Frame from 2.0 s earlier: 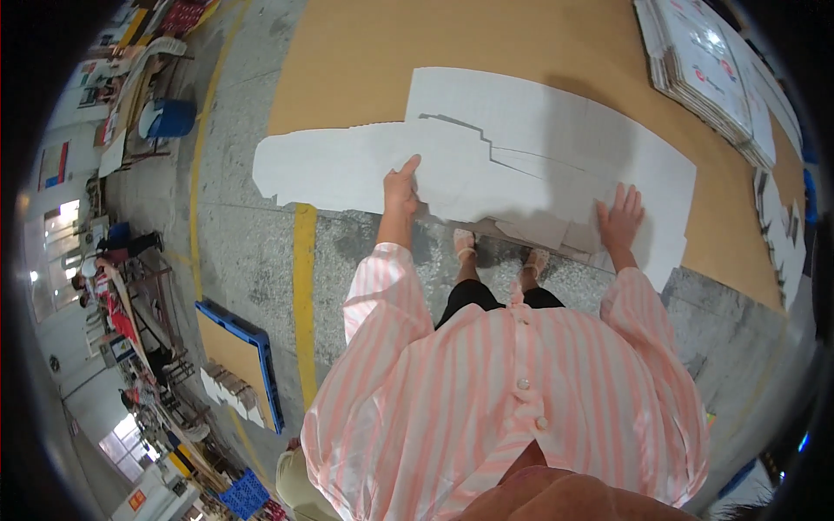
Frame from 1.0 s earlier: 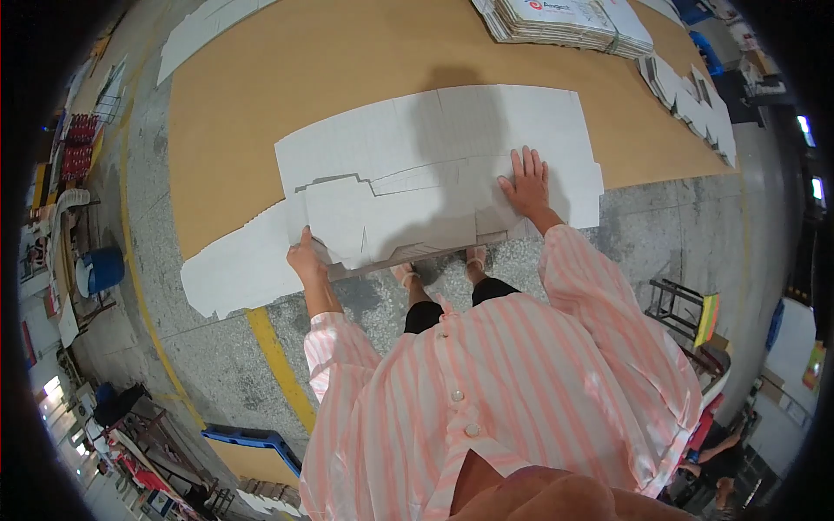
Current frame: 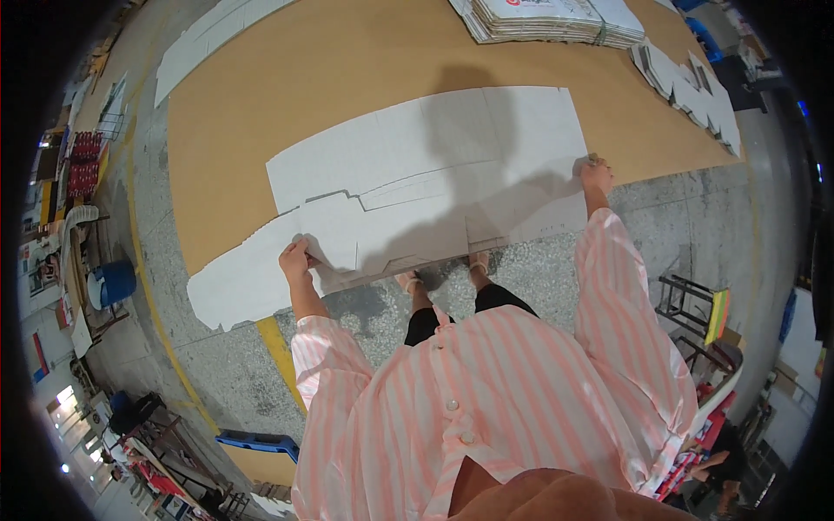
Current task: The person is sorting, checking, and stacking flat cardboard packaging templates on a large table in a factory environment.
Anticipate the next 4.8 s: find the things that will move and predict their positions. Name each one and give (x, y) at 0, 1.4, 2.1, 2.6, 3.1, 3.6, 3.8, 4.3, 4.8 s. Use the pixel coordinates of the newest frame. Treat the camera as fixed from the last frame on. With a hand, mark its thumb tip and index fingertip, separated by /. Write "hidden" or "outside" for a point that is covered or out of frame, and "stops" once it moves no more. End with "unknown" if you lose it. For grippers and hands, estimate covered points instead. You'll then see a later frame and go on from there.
stack of long white cardboard templates: (417, 193) (413, 196) (412, 193) (448, 187) (449, 189) (415, 190) (400, 192) (377, 207) (378, 210)
left hand: (305, 239)/(306, 243) (302, 241)/(300, 246) (326, 241)/(325, 231) (409, 117)/(415, 102) (456, 93)/(463, 87) (338, 106)/(342, 108) (342, 112)/(351, 108) (311, 198)/(324, 194) (322, 201)/(331, 199)
right hand: (587, 163)/(597, 159) (590, 162)/(599, 155) (543, 180)/(551, 164) (567, 236)/(578, 241) (537, 241)/(523, 224) (453, 266)/(432, 253) (456, 262)/(430, 240) (415, 264)/(404, 253) (412, 264)/(405, 243)

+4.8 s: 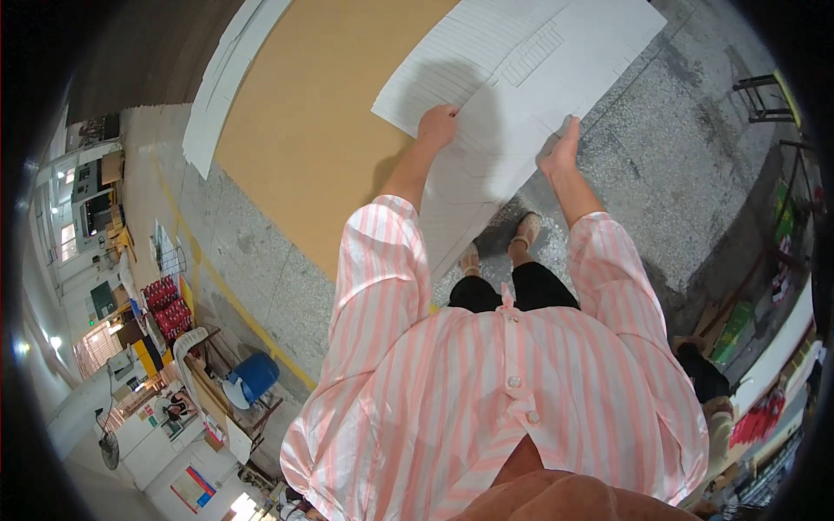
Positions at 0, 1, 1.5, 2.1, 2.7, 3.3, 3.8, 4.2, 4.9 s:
stack of long white cardboard templates: (511, 91) (507, 103) (501, 106) (492, 113) (476, 129) (459, 145) (439, 162) (448, 153) (458, 148)
left hand: (450, 117)/(456, 114) (431, 157)/(435, 157) (417, 173)/(424, 168) (403, 181)/(409, 175) (380, 227)/(387, 226) (375, 239)/(382, 234) (360, 254)/(365, 244) (370, 259)/(375, 252) (364, 254)/(369, 249)
right hand: (578, 116)/(553, 112) (558, 159)/(533, 154) (550, 167)/(524, 159) (547, 173)/(525, 169) (495, 251)/(502, 243) (461, 290)/(471, 283) (459, 300)/(464, 292) (455, 299)/(459, 290) (457, 297)/(459, 286)

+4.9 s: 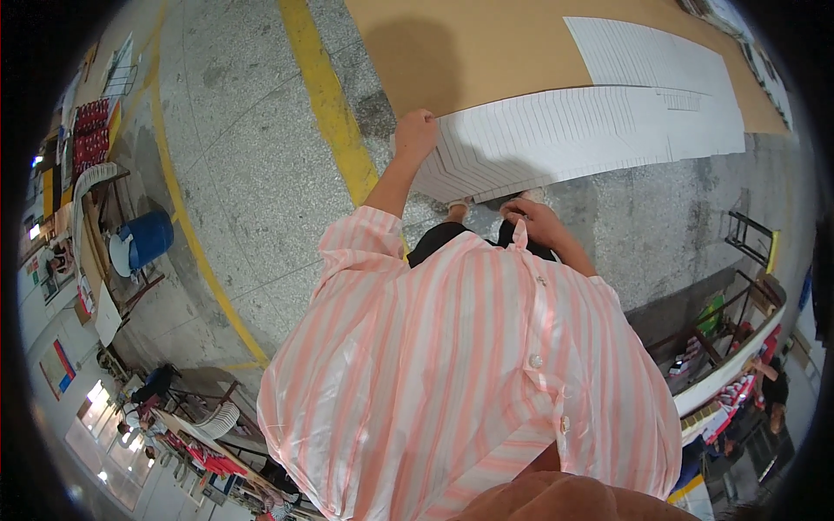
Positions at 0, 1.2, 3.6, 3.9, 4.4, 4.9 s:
left hand: (430, 119)/(433, 119) (448, 125)/(444, 120) (412, 160)/(416, 157) (412, 160)/(413, 166) (402, 162)/(410, 157) (400, 164)/(406, 170)
right hand: (510, 217)/(510, 208) (561, 167)/(573, 146) stops

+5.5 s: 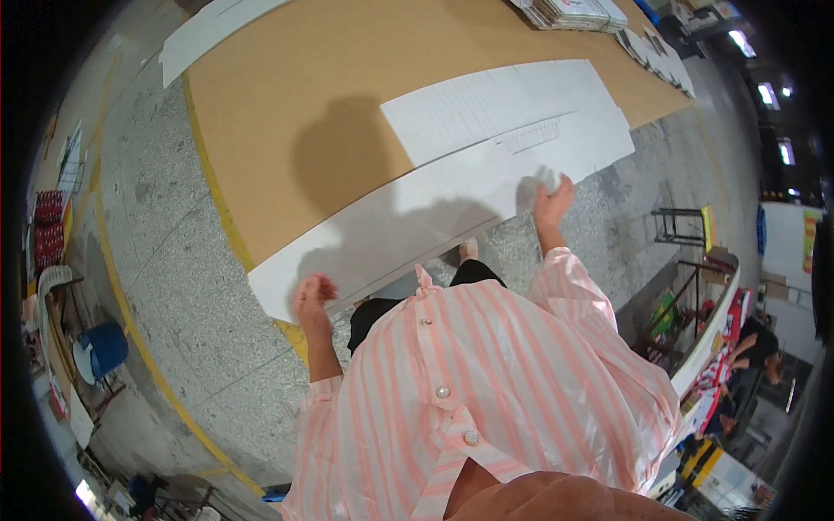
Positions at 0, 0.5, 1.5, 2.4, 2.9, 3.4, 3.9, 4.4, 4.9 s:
stack of long white cardboard templates: (472, 159) (483, 153) (398, 192) (365, 205) (369, 202) (387, 196) (401, 192) (396, 180) (446, 140)
left hand: (314, 281)/(322, 277) (388, 269)/(393, 261) (307, 317)/(307, 316) (272, 336)/(274, 329) (317, 309)/(321, 305) (312, 311)/(317, 303) (300, 313)/(309, 303) (297, 313)/(304, 304) (332, 261)/(311, 262)
right hand: (539, 186)/(564, 174) (588, 165)/(581, 165) (522, 183)/(519, 183) (488, 198)/(484, 197) (490, 199)/(486, 196) (479, 208)/(480, 205) (474, 207)/(477, 204) (468, 209)/(469, 206) (521, 205)/(517, 207)

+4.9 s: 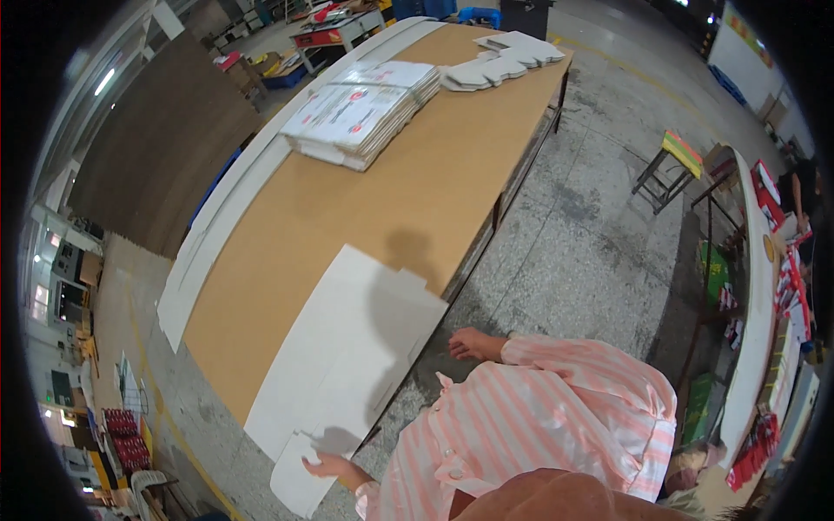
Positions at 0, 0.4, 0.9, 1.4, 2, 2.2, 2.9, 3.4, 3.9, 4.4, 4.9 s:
batch of notched die-cut box blanks: (502, 64) (502, 64) (502, 64) (502, 64) (501, 53) (487, 46) (491, 47) (491, 46) (495, 37) (541, 76) (524, 110)
left hand: (317, 454)/(305, 458) (394, 277)/(389, 268) (460, 151)/(460, 149) (461, 104)/(462, 109) (448, 104)/(448, 110) (434, 98)/(428, 108) (429, 93)/(428, 99) (429, 96)/(425, 103) (428, 95)/(427, 99) (461, 118)/(458, 122) (444, 193)/(435, 198)
right hand: (448, 338)/(449, 340) (546, 253)/(543, 257) (580, 189)/(577, 190) (564, 78)/(562, 80) (543, 64)/(544, 66) (532, 53)/(534, 52) (533, 52)/(536, 54) (533, 46)/(535, 50) (536, 31)/(533, 34) (598, 89)/(595, 94) (570, 106)/(565, 107)

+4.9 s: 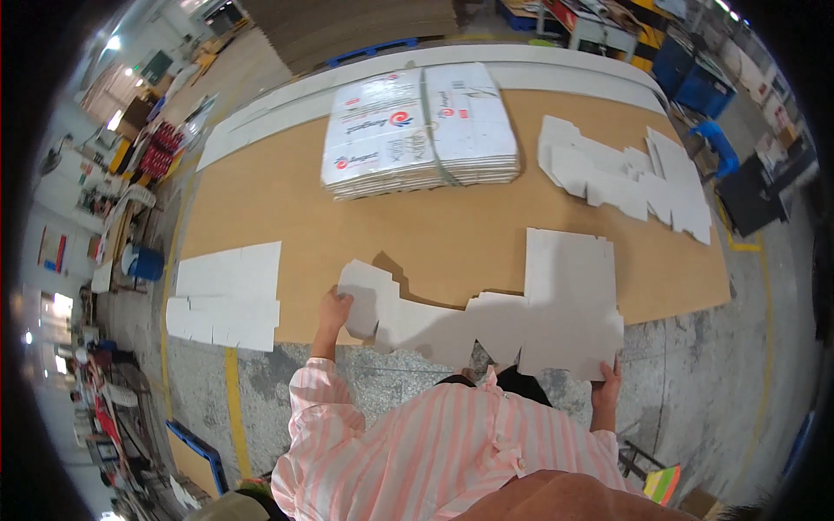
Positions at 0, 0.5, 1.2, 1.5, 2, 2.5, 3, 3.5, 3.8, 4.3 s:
batch of notched die-cut box blanks: (506, 326) (548, 305) (467, 322) (451, 307) (468, 309) (489, 274) (499, 269) (497, 272) (497, 280) (479, 296)
left hand: (356, 291)/(352, 285) (524, 344)/(524, 329) (336, 293)/(334, 291) (320, 269)/(323, 265) (479, 268)/(475, 266) (483, 226)/(481, 226) (511, 270)/(499, 247) (488, 255)/(495, 242) (490, 280)/(486, 254) (438, 263)/(434, 240)
right hand: (609, 365)/(610, 355) (595, 352)/(597, 342) (589, 342)/(595, 334) (571, 358)/(578, 352) (559, 368)/(558, 361) (565, 350)/(571, 335) (593, 298)/(605, 277) (589, 292)/(599, 275) (600, 309)/(613, 293) (613, 321)/(622, 301)

